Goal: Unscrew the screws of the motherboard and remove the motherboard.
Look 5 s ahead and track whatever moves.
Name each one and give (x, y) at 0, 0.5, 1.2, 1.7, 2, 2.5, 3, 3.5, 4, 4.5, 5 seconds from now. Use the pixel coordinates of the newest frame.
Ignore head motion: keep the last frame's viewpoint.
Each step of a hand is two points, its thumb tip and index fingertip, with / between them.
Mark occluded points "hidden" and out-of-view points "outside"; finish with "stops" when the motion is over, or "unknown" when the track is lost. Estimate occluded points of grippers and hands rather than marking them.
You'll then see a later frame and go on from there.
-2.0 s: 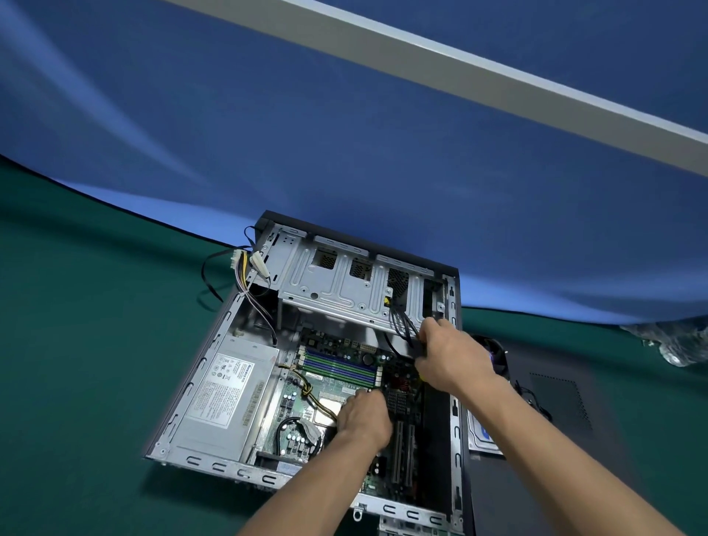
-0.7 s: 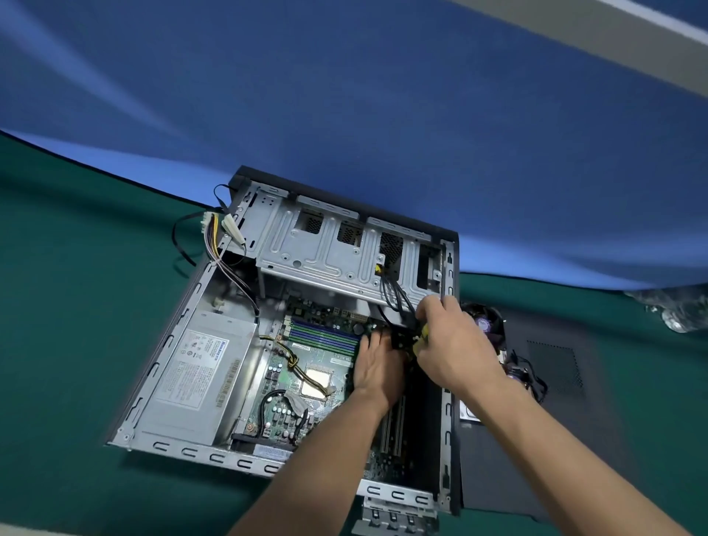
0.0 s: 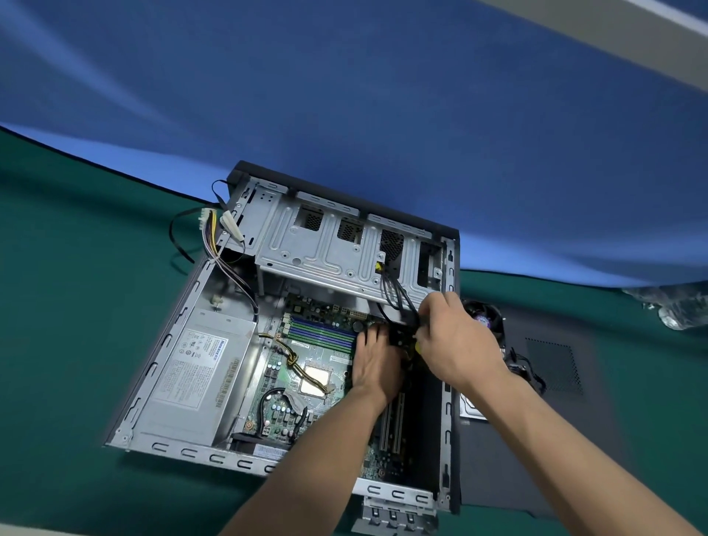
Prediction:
green and yellow screwdriver: (419, 344) (424, 345) (431, 330) (431, 336) (433, 336) (430, 341) (437, 345) (495, 355) (534, 367) (503, 367) (443, 363)
small silver screw: hidden hidden hidden hidden hidden hidden hidden (457, 358) (511, 371) hidden hidden
left hand: (393, 361)/(392, 348) (398, 360)/(399, 349) (393, 361)/(398, 355) (396, 358)/(404, 340) (396, 353)/(402, 352) (399, 346)/(398, 342) (374, 337)/(377, 342) (456, 354)/(454, 356) (513, 364)/(518, 373) (477, 347)/(471, 364) (463, 344)/(465, 365)
right hand: (420, 319)/(422, 310) (417, 316)/(430, 314) (430, 320)/(432, 313) (433, 326)/(436, 317) (441, 322)/(445, 315) (449, 343)/(461, 319) (443, 355)/(457, 339) (478, 370)/(485, 369) (502, 370)/(511, 376) (483, 365)/(485, 377) (433, 365)/(432, 374)

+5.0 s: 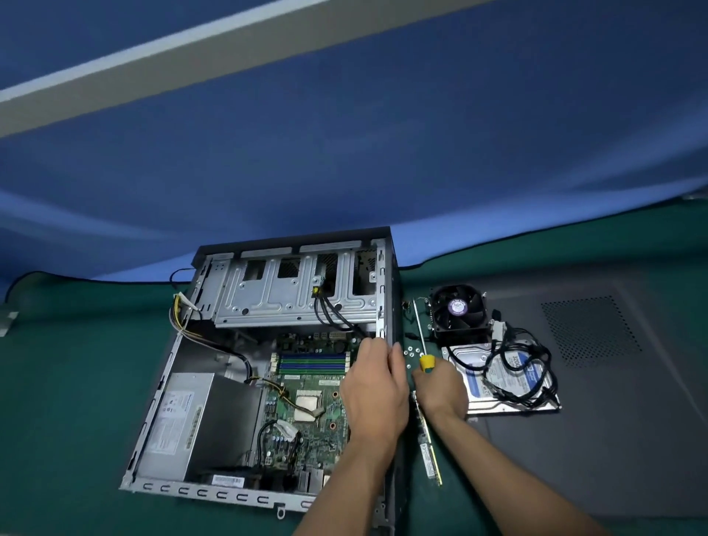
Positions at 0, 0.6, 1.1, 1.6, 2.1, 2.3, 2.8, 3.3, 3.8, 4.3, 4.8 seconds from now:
green and yellow screwdriver: (427, 361) (434, 358) (439, 384) (343, 393) (320, 422) (328, 453) (330, 463) (304, 471) (305, 470) (297, 470) (306, 470)
left hand: (392, 342)/(389, 364) (394, 344)/(388, 367) (414, 372)/(412, 351) (331, 373)/(336, 357) (333, 410)/(341, 393) (324, 412)/(334, 420) (325, 416)/(332, 426) (325, 409)/(330, 419) (324, 403)/(331, 412) stops
right hand: (416, 366)/(417, 376) (423, 360)/(421, 369) (426, 395)/(432, 404) (349, 408)/(357, 394) (329, 387)/(337, 404) (336, 411)/(340, 426) (341, 420)/(346, 434) (301, 444)/(310, 438) (299, 415)/(321, 427) (297, 439)/(298, 422) (304, 433)/(308, 424)

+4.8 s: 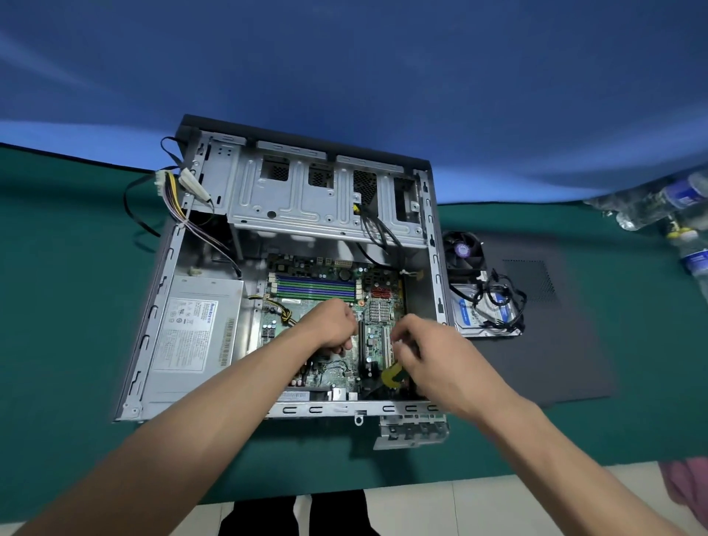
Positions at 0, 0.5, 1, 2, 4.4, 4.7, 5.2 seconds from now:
green and yellow screwdriver: (392, 377) (397, 381) (397, 377) (395, 370) (414, 370) (423, 367) (455, 346)
left hand: (349, 325)/(356, 334) (347, 328)/(355, 336) (348, 328)/(354, 335) (350, 328)/(354, 336) (367, 388)/(367, 384) (351, 366)/(353, 363) (387, 326)/(389, 324)
right hand: (387, 343)/(386, 336) (392, 340)/(398, 349) (388, 344)/(397, 336) (384, 349)/(396, 333) (426, 351)/(421, 350) (428, 369)/(437, 353) (447, 354)/(459, 355)

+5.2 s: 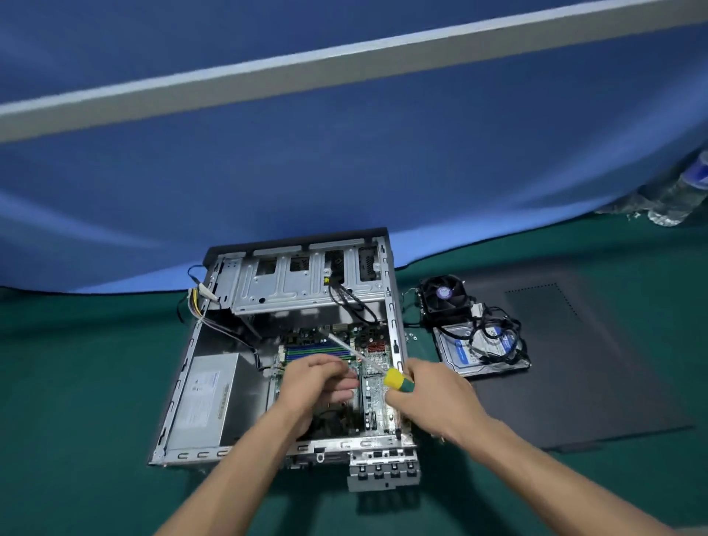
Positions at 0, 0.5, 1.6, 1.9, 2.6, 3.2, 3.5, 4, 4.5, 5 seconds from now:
green and yellow screwdriver: (395, 379) (462, 351) (442, 345) (424, 337) (452, 335) (415, 341) (368, 329) (367, 394) (376, 403) (359, 400)
left hand: (346, 371)/(348, 369) (422, 350)/(427, 364) (401, 322)/(406, 339) (401, 326)/(403, 338) (398, 315)/(399, 313) (365, 330)/(362, 323) (350, 351)/(358, 353) (358, 391)/(360, 397) (363, 418)/(370, 417) (372, 415)/(377, 409)
right hand: (386, 388)/(400, 387) (431, 357)/(431, 356) (428, 343)/(426, 350) (417, 336)/(419, 341) (435, 333)/(447, 347) (423, 359)/(443, 357) (371, 304)/(393, 305) (354, 369)/(370, 360) (364, 380)/(377, 372) (323, 370)/(369, 375)

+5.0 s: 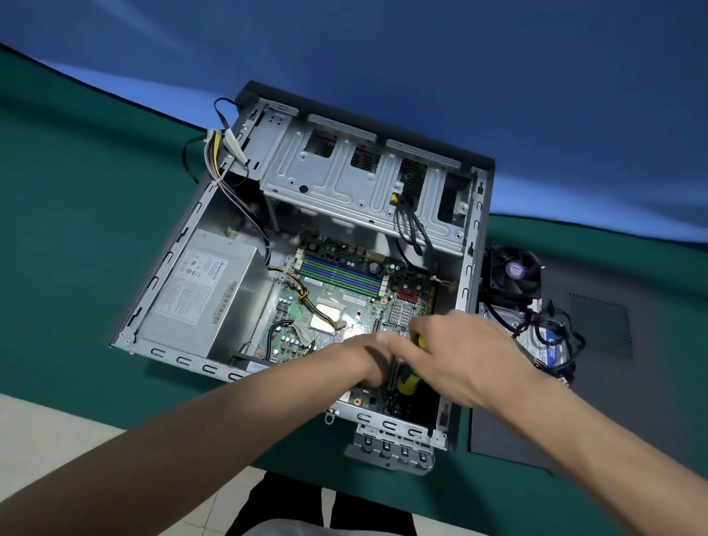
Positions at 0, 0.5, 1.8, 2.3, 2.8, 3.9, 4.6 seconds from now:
left hand: (383, 372)/(388, 366) (375, 352)/(385, 357) (380, 357)/(386, 359) (382, 351)/(386, 356) (379, 352)/(387, 355) (383, 358)/(387, 359) (384, 356)/(389, 360)
right hand: (377, 330)/(423, 350) (396, 339)/(423, 356) (388, 374)/(383, 339) (399, 347)/(408, 335) (398, 352)/(408, 339) (385, 354)/(399, 345) (397, 359)/(396, 345)

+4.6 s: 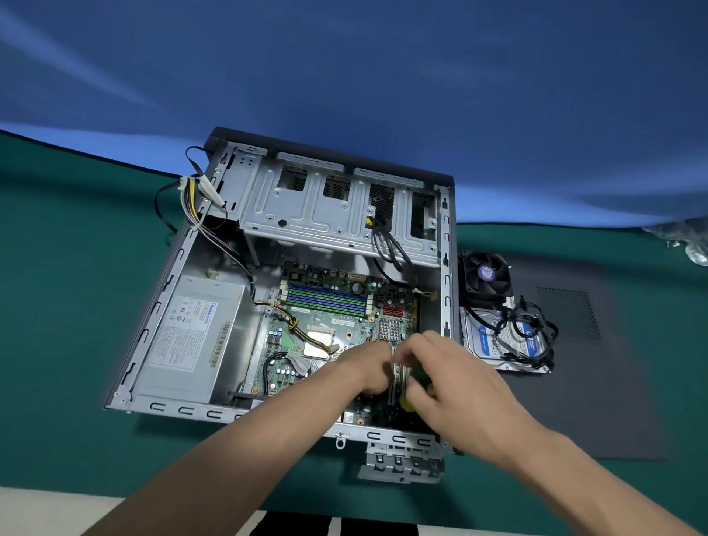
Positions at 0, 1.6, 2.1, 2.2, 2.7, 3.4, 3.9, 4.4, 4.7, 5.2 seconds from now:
green and yellow screwdriver: (408, 399) (418, 401) (417, 397) (417, 396) (429, 377) (473, 348) (543, 339) (543, 323) (526, 319) (498, 318)
small silver screw: hidden hidden hidden hidden hidden hidden (513, 329) (517, 324) (502, 320) (473, 312)
right hand: (397, 373)/(393, 360) (409, 379)/(410, 366) (407, 376)/(409, 360) (407, 374)/(409, 358) (428, 367)/(432, 345) (440, 349)/(457, 366) (503, 335)/(519, 341) (517, 318)/(521, 323) (506, 314)/(509, 318) (477, 312)/(482, 324)

